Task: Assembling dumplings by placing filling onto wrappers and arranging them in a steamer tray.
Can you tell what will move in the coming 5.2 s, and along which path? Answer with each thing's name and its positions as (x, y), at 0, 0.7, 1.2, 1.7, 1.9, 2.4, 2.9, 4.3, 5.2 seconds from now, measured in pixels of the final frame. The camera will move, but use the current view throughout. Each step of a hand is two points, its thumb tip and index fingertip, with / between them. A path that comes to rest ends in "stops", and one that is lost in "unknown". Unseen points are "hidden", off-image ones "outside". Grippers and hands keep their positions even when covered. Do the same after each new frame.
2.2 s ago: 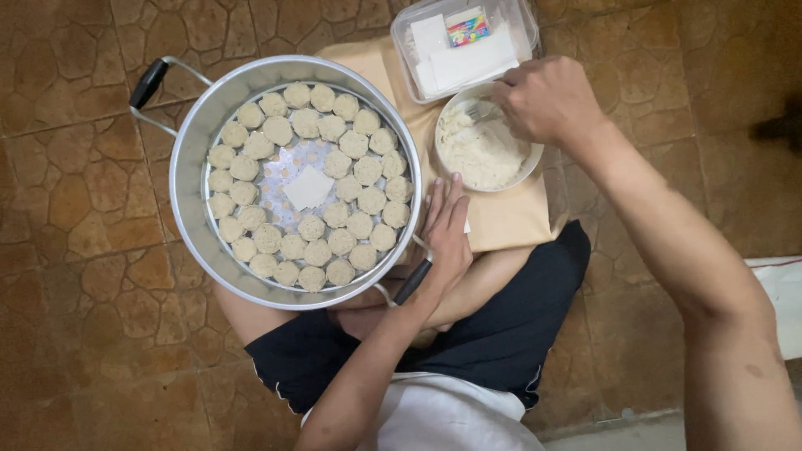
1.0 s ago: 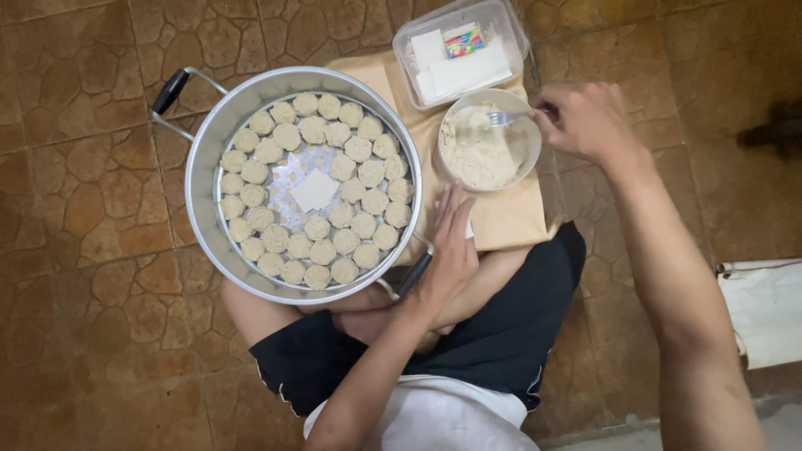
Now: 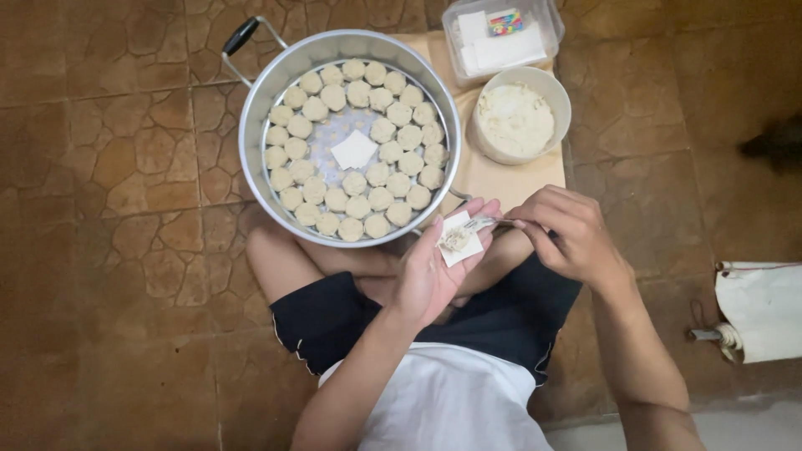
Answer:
metal fork: (496, 222) (476, 232) (486, 237) (484, 237) (485, 237) (485, 236) (487, 235) (493, 244) (497, 241)
square white dumpling wrapper: (459, 238) (433, 247) (443, 254) (439, 251) (434, 249) (434, 244) (436, 247) (431, 248) (443, 248)
left hand: (440, 216)/(478, 198) (408, 239)/(434, 199) (423, 246)/(449, 220) (418, 240)/(449, 237) (407, 240)/(437, 228) (428, 242)/(443, 229) (419, 235)/(445, 232) (425, 244)/(449, 236) (426, 244)/(450, 258)
right hand: (513, 219)/(506, 219) (492, 227)/(484, 227) (500, 233)/(493, 234) (502, 231)/(494, 233) (500, 230)/(495, 231) (499, 230)/(493, 233) (503, 228)/(500, 233) (535, 224)/(517, 232) (531, 234)/(520, 235)

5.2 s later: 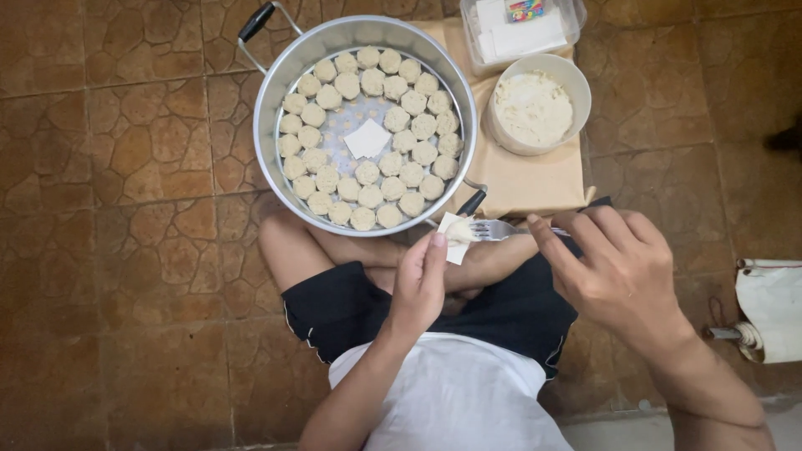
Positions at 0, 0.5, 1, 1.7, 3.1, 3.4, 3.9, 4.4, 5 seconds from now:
metal fork: (511, 231) (508, 219) (502, 218) (505, 237) (512, 232) (514, 228) (509, 230) (512, 239) (510, 248)
left hand: (439, 234)/(462, 248) (437, 231)/(464, 215) (437, 220)/(457, 207) (450, 218)/(472, 206) (437, 226)/(462, 241) (437, 232)/(467, 221) (433, 228)/(459, 211) (437, 223)/(469, 210) (436, 221)/(472, 205)
right hand: (547, 224)/(535, 225) (538, 217)/(540, 229) (553, 234)/(531, 232) (563, 238)/(531, 230) (582, 244)/(535, 228) (566, 237)/(537, 230) (571, 249)/(535, 235) (575, 248)/(538, 235) (555, 245)/(536, 243)

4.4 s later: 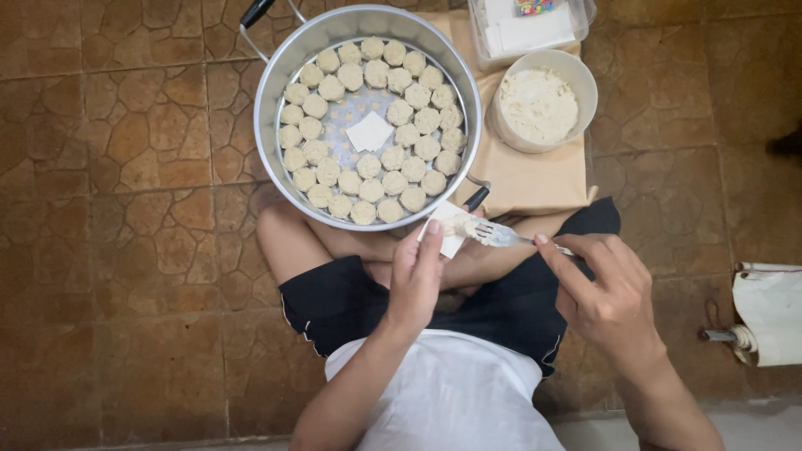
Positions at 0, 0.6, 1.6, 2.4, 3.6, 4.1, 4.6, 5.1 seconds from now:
metal fork: (514, 238) (511, 248) (529, 225) (526, 242) (533, 237) (529, 234) (526, 249) (528, 257)
square white dumpling wrapper: (449, 229) (450, 224) (467, 227) stops
left hand: (438, 220)/(471, 208) (437, 219)/(473, 203) (460, 228)/(485, 221) (450, 224)/(474, 227) (459, 236)/(480, 231) (453, 227)/(475, 214) (446, 226)/(465, 203) (453, 222)/(481, 210)
right hand: (577, 249)/(540, 236) (558, 246)/(539, 243) (570, 235)/(565, 244) (596, 257)/(557, 241) (597, 253)/(554, 238) (592, 256)/(560, 243) (582, 276)/(550, 253) (590, 259)/(556, 251)

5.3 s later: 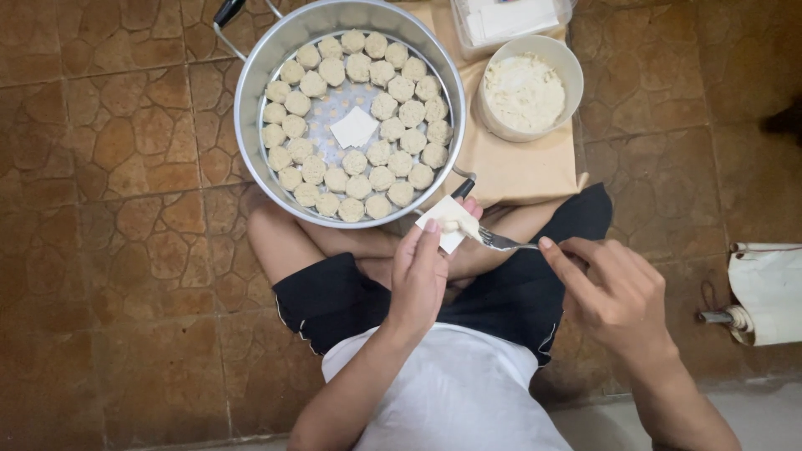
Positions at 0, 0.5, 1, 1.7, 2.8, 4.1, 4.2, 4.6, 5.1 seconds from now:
metal fork: (514, 246) (529, 228) (525, 231) (520, 244) (526, 237) (519, 242) (521, 243) (524, 249) (523, 258)
square white dumpling wrapper: (447, 224) (465, 232) (461, 227) (454, 227) (460, 232) (455, 228) stops
left hand: (435, 221)/(461, 201) (453, 231)/(431, 259) (444, 219)/(475, 216) (439, 216)/(468, 229) (447, 230)/(469, 225) (434, 222)/(449, 203) (436, 223)/(447, 203) (443, 221)/(472, 208) (436, 223)/(464, 204)
right hand: (582, 251)/(541, 241) (597, 243)/(557, 231) (582, 256)/(554, 242) (592, 259)/(554, 243) (594, 254)/(555, 241) (577, 269)/(541, 249) (579, 270)/(544, 251) (592, 262)/(559, 245) (588, 263)/(559, 252)

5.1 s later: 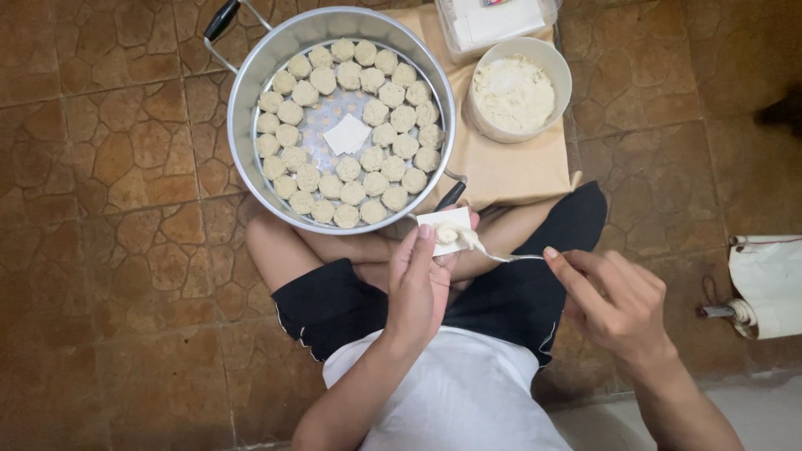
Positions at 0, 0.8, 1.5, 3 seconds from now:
metal fork: (514, 258) (522, 238) (519, 234) (514, 253)
left hand: (427, 226)/(454, 206) (437, 225)/(452, 248) (437, 228)/(437, 258) (434, 225)/(461, 208)
right hand: (579, 261)/(549, 251) (582, 257)/(553, 244) (599, 267)/(549, 244) (590, 266)/(548, 249)

